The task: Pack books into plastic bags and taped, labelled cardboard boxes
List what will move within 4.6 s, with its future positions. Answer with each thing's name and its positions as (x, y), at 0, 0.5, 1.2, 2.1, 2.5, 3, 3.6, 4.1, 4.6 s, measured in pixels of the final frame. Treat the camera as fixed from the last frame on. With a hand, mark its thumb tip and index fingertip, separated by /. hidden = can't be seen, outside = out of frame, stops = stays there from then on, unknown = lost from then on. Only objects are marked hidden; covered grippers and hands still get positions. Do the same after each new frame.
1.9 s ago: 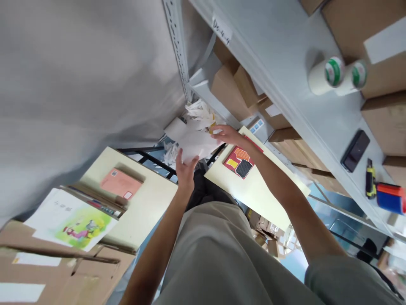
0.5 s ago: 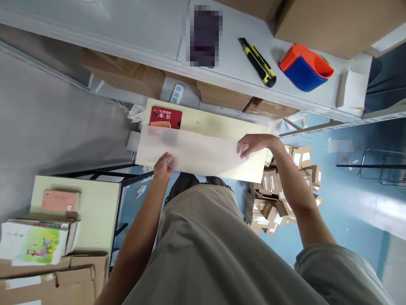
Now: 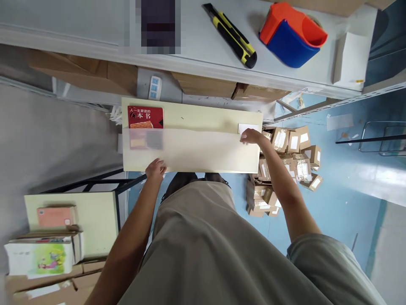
red paperback book: (146, 128) (146, 128) (146, 128) (148, 130) (136, 110) (175, 138) (209, 153) (207, 152) (205, 152)
translucent white wrapping sheet: (187, 151) (177, 145) (131, 143) (125, 141) (129, 142) (195, 146) (195, 146) (195, 146) (191, 154)
left hand: (166, 157)/(156, 156) (170, 149)/(156, 135) (156, 149)/(149, 138) (140, 122)/(134, 123) (129, 107)/(123, 102) (159, 129)/(154, 125) (203, 146)/(198, 148) (199, 146)/(195, 147) (197, 146)/(194, 147)
right hand: (242, 142)/(242, 144) (235, 143)/(239, 138) (165, 154)/(166, 157) (164, 151)/(167, 162) (163, 150)/(166, 163) (195, 144)/(189, 150) (220, 150)/(219, 150) (231, 151)/(232, 151) (234, 154)/(234, 158)

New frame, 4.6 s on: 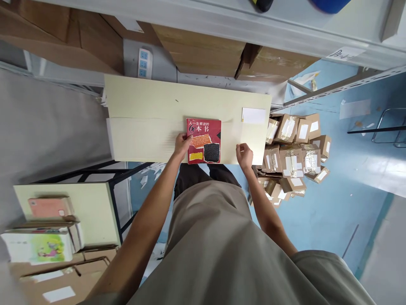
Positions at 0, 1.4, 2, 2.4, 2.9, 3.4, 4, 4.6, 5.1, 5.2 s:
red paperback book: (204, 141) (203, 140) (200, 139) (194, 140) (173, 142) (170, 141) stops
translucent white wrapping sheet: (178, 141) (173, 140) (161, 143) (153, 144) (149, 139) (156, 139) (158, 139) (165, 139) (170, 139) (170, 139)
yellow and black utility knife: (261, 4) (261, 4) (261, 4) (261, 4) (261, 4) (261, 4) (261, 4) (261, 4) (261, 4) outside
left hand: (195, 134)/(191, 135) (203, 142)/(197, 141) (210, 160)/(208, 144) (200, 161)/(199, 143) (169, 159)/(167, 155) (155, 153)/(153, 149) (149, 149)/(153, 143) (150, 145)/(153, 136) (181, 53)/(186, 59) outside/(196, 8)
right hand: (237, 144)/(236, 148) (214, 136)/(217, 140) (206, 135)/(213, 139) (199, 133)/(195, 131) (171, 133)/(167, 120) (158, 127)/(153, 117) (158, 125)/(157, 115) (180, 138)/(187, 128) (215, 32)/outside outside

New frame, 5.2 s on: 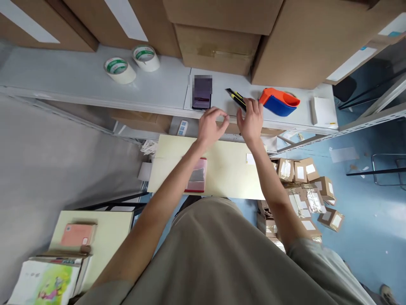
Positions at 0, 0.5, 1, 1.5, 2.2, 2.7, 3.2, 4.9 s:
yellow and black utility knife: (238, 99) (238, 98) (215, 168) (191, 173) (180, 167) (178, 178) (174, 198) (243, 101)
left hand: (226, 117)/(226, 119) (209, 119)/(210, 122) (180, 179)/(180, 177) (174, 177)/(180, 170) (172, 172)/(180, 164) (172, 171)/(181, 164) (172, 172)/(180, 164) (183, 175)/(182, 173)
right hand: (237, 109)/(239, 99) (242, 105)/(241, 98) (213, 172)/(214, 167) (189, 178)/(192, 170) (179, 170)/(182, 162) (178, 184)/(179, 175) (174, 204)/(175, 198) (209, 173)/(210, 170)

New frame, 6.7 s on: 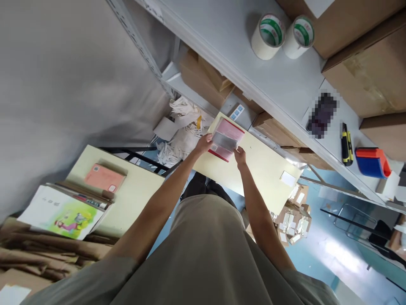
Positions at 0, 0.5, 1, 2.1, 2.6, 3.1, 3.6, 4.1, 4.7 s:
brown cardboard box with white labels: hidden hidden outside (68, 289) outside (76, 276) outside (46, 270) (42, 299)
stack of flattened cardboard boxes: (38, 271) (38, 271) (38, 271) (25, 301) outside outside outside outside outside
left hand: (213, 142)/(215, 137) (163, 211)/(164, 199) (87, 304)/(93, 282) (93, 294)/(47, 291) outside/(34, 303) outside outside outside/(46, 300) outside/(59, 286)
right hand: (231, 146)/(233, 146) (198, 181)/(197, 176) (122, 267)/(130, 250) (63, 288)/(80, 277) outside/(38, 298) (95, 254)/(100, 249) (39, 291)/(56, 264) (85, 261)/(107, 225) outside/(143, 268)

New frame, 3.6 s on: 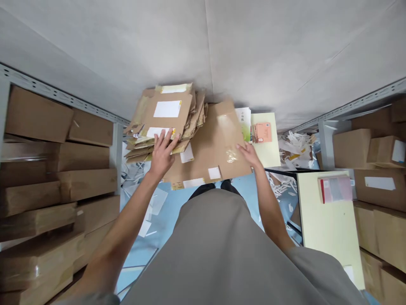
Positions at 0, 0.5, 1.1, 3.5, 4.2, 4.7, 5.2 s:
brown cardboard box with white labels: (209, 148) (276, 144) (300, 156) hidden outside outside outside
stack of flattened cardboard boxes: (164, 120) (178, 132) (180, 137) hidden outside stops
left hand: (173, 153)/(179, 134) (193, 163)/(203, 148) (213, 160)/(211, 149) unknown
right hand: (235, 145)/(234, 141) (315, 161)/(316, 157) (347, 201)/(349, 196) unknown

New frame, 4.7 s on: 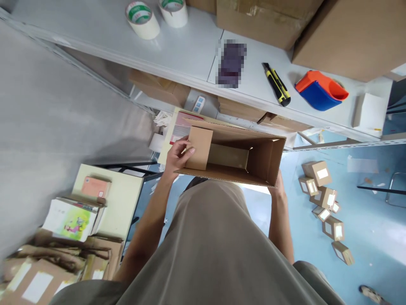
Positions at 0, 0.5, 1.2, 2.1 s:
left hand: (195, 150)/(192, 142) (193, 153)/(194, 123) (201, 153)/(176, 124) (200, 149)/(195, 143)

